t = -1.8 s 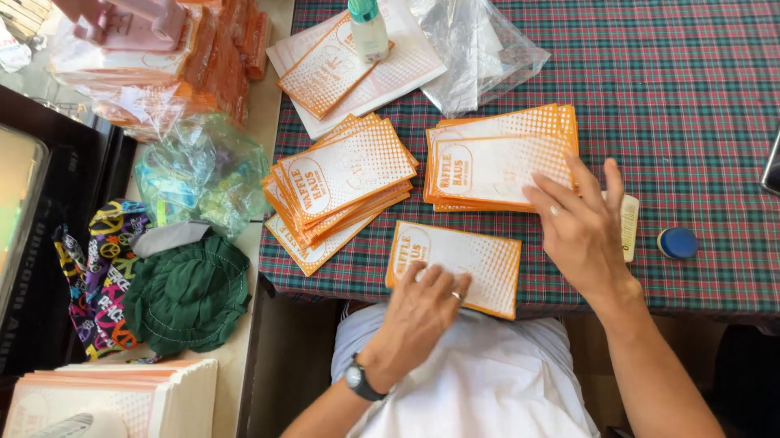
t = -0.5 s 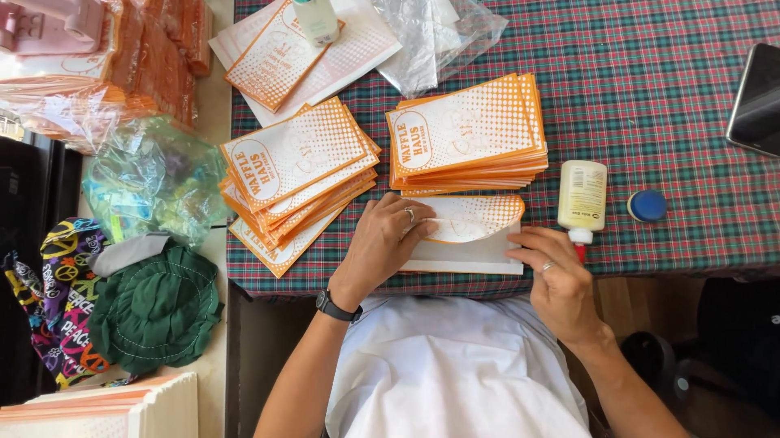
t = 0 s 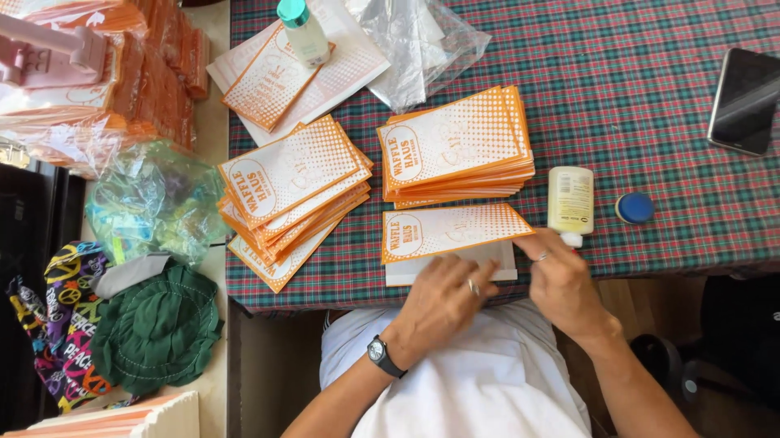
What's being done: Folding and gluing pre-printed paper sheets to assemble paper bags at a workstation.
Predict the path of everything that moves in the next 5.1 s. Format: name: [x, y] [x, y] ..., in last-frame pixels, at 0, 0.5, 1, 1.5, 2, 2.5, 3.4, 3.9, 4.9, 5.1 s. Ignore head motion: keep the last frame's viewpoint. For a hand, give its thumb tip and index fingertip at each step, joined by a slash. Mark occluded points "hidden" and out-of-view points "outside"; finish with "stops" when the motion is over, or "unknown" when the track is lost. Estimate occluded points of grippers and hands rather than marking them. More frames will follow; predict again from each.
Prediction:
glue bottle with red nozzle: [570, 206] [567, 211] [574, 211] [558, 201] [565, 253] [572, 265] [438, 274] [561, 225] [561, 214] [561, 214]
orange and white printed paper bag: [451, 241] [446, 238] [446, 246] [444, 245] [444, 245] [443, 244] [442, 223] [445, 246] stops
left hand: [499, 288]/[497, 263] [489, 251]/[469, 230] [490, 285]/[479, 211] [483, 290]/[476, 209] [491, 305]/[478, 211] [483, 272]/[475, 218] [464, 216]/[468, 241] [451, 319]/[448, 315] [412, 290]/[419, 283] [412, 288]/[418, 283]
right hand: [545, 258]/[509, 231] [555, 222]/[584, 183] [559, 224]/[583, 202] [540, 209]/[569, 192] [552, 268]/[570, 245] [563, 279]/[583, 260] [435, 294]/[450, 262] [568, 221]/[598, 179] [502, 276]/[498, 282] [502, 273]/[498, 273]

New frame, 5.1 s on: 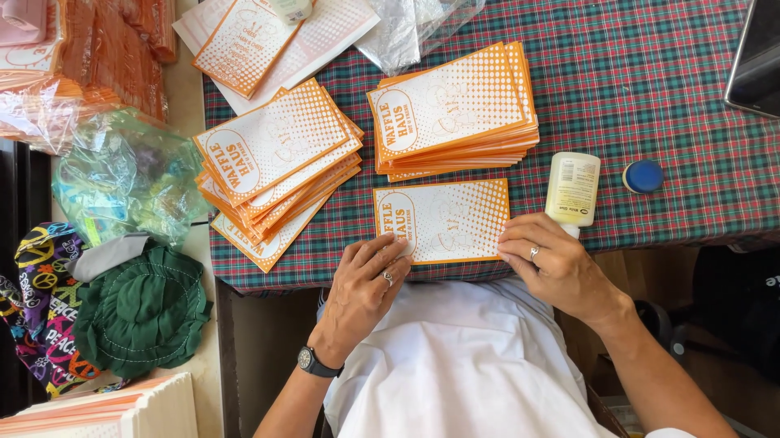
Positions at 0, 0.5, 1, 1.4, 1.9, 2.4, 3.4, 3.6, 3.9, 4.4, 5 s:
glue bottle with red nozzle: [573, 193] [573, 193] [573, 193] [573, 193] [573, 193] [573, 193] [573, 193] [573, 193] [573, 193] [573, 193] [594, 168]
orange and white printed paper bag: [442, 221] [444, 224] [440, 223] [439, 225] [441, 227] [365, 191] [265, 141] stops
orange and white printed paper bag: [446, 100] [446, 100] [446, 100] [446, 100] [446, 100] [456, 114] [453, 217] [452, 220] [453, 212] [449, 210] [444, 212]
left hand: [407, 265]/[414, 259] [405, 274]/[408, 261] [478, 225]/[474, 194] [386, 213]/[372, 187] [461, 260]/[415, 198] [304, 227]/[335, 177] [420, 214]/[420, 211] [421, 207]/[417, 206] [448, 283]/[435, 248] [478, 208]/[464, 224] [495, 239]/[470, 196]
right hand: [502, 248]/[498, 248] [504, 257]/[491, 189] [499, 262]/[484, 191] [500, 261]/[489, 190] [490, 191]/[495, 166] [502, 143]/[486, 135] [556, 225]/[530, 207] [534, 225]/[495, 224] [523, 221]/[487, 218] [588, 192]/[579, 178] [573, 189]/[597, 158]

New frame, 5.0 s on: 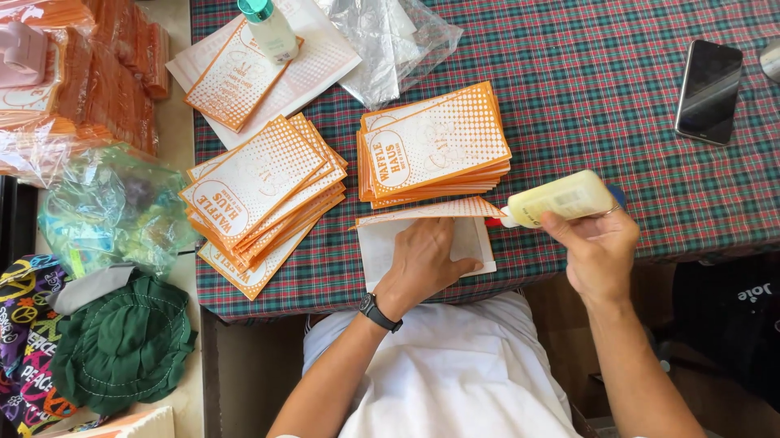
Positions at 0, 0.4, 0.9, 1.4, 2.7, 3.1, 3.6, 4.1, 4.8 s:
glue bottle with red nozzle: [556, 201] [539, 203] [543, 220] [565, 244] [544, 222] stops
left hand: [477, 265]/[451, 224] [470, 268]/[458, 205] [477, 286]/[462, 202] [468, 272]/[455, 213] [453, 328]/[450, 325] [395, 288]/[396, 286] [396, 287]/[401, 282] [397, 289]/[403, 283] [427, 268]/[408, 284]
right hand: [544, 216]/[565, 188] [532, 214]/[555, 188] [530, 231]/[552, 209] [555, 260]/[576, 232] [559, 210]/[575, 189] [552, 218]/[554, 215] [490, 270]/[479, 273] [487, 265]/[485, 267] [497, 275]/[471, 210]

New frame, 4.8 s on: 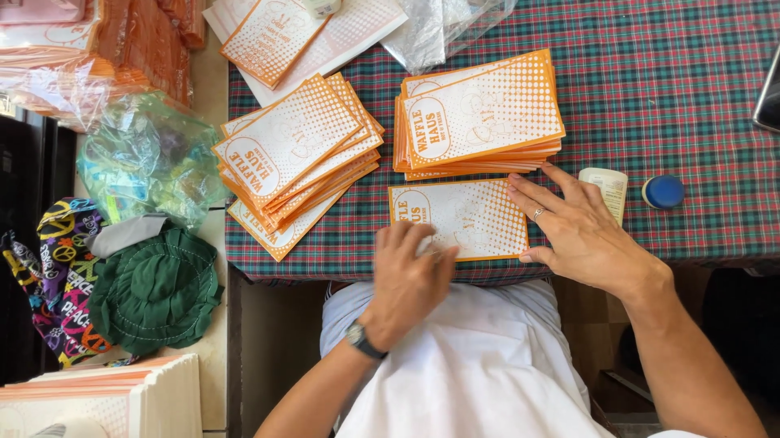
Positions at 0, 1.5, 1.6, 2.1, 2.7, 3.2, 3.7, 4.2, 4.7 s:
glue bottle with red nozzle: [606, 193] [606, 193] [606, 193] [606, 193] [606, 193] [601, 209] [612, 187] [593, 168] [607, 236]
orange and white printed paper bag: [458, 220] [369, 222] [308, 154] [293, 135] stops
orange and white printed paper bag: [484, 114] [497, 169] [480, 200] [465, 218] [475, 219] [464, 216] [462, 199] stops
left hand: [458, 245]/[435, 260] [344, 218]/[361, 196] [282, 184]/[300, 139] [443, 242]/[446, 212] [459, 244]/[445, 206] [501, 212]/[482, 226] [511, 249]/[501, 181] [513, 273]/[503, 184] [512, 279]/[504, 180]
right hand: [528, 259]/[509, 189] [524, 206]/[513, 196] [498, 241]/[490, 228] [559, 246]/[528, 210] [548, 236]/[523, 229] [594, 210]/[631, 177] [592, 199]/[624, 181] [573, 175]/[604, 157] [587, 251]/[610, 220]

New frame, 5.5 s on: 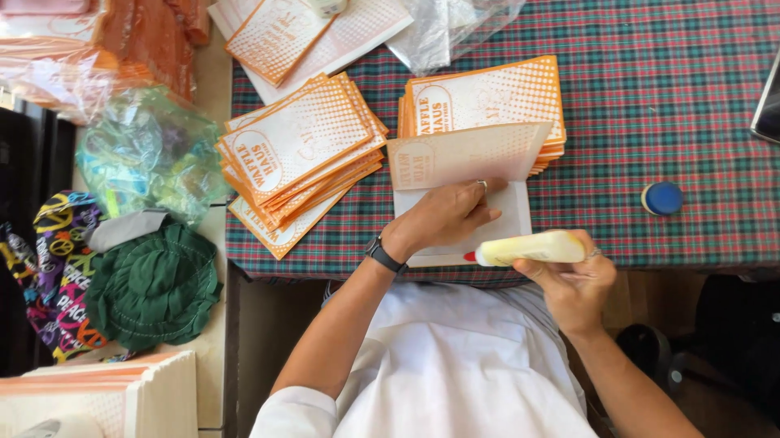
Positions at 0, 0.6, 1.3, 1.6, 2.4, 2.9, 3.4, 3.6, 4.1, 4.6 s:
glue bottle with red nozzle: [530, 249] [563, 212] [612, 202] stops
orange and white printed paper bag: [463, 190] [464, 194] [469, 220] [464, 221] [464, 223] [465, 222] [462, 225] [461, 227] [460, 225] [355, 162]
orange and white printed paper bag: [485, 100] [485, 100] [485, 100] [485, 100] [485, 100] [485, 100] [485, 100] [485, 100] [485, 100] [496, 167]
left hand: [496, 211]/[477, 215] [497, 216]/[498, 221] [431, 264]/[431, 262] [426, 264]/[433, 257] [425, 264]/[432, 263] [467, 256]/[447, 252] [445, 218]/[450, 185] [407, 216]/[395, 188] [495, 282]/[434, 196] [289, 192]/[327, 143]
right hand: [521, 263]/[547, 246] [566, 229]/[600, 177] [590, 209]/[595, 210] [525, 256]/[517, 257] [526, 247]/[520, 247] [530, 258]/[517, 193] [524, 261]/[515, 193] [525, 261]/[515, 193] [511, 173]/[510, 138] [536, 202]/[514, 187]

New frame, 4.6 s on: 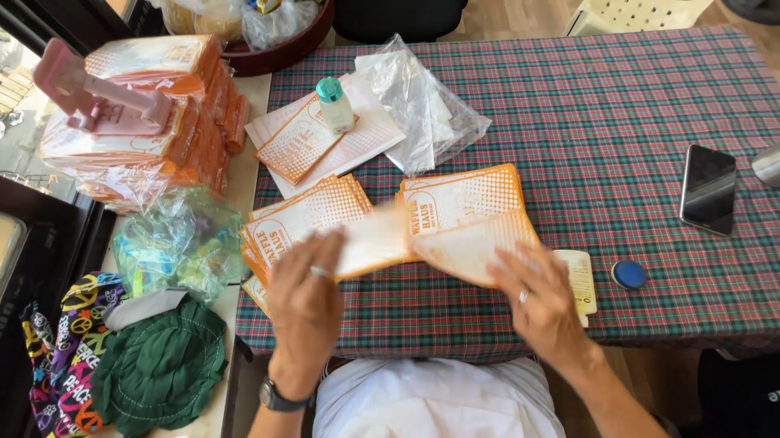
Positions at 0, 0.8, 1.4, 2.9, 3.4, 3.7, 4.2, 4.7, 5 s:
glue bottle with red nozzle: [575, 283] [575, 283] [575, 283] [575, 283] [575, 283] [575, 283] [567, 285] [552, 276] [546, 258]
orange and white printed paper bag: [360, 245] [321, 221] stops
orange and white printed paper bag: [475, 248] [452, 306] [457, 301] [445, 302] [445, 299] [445, 298] [441, 290] [442, 286] [445, 296]
left hand: [306, 270]/[340, 230] [437, 308]/[438, 295] [434, 289]/[434, 285] [476, 306]/[497, 286] [494, 343]/[496, 282] [496, 348]/[495, 280] [484, 314]/[476, 273] [489, 338]/[476, 266] [487, 341]/[477, 264]
right hand: [511, 277]/[491, 265] [527, 306]/[510, 286] [560, 296]/[532, 295] [509, 332]/[504, 326] [508, 312]/[504, 305] [510, 351]/[506, 306] [567, 288]/[572, 273] [536, 290]/[561, 265] [528, 266]/[555, 251]

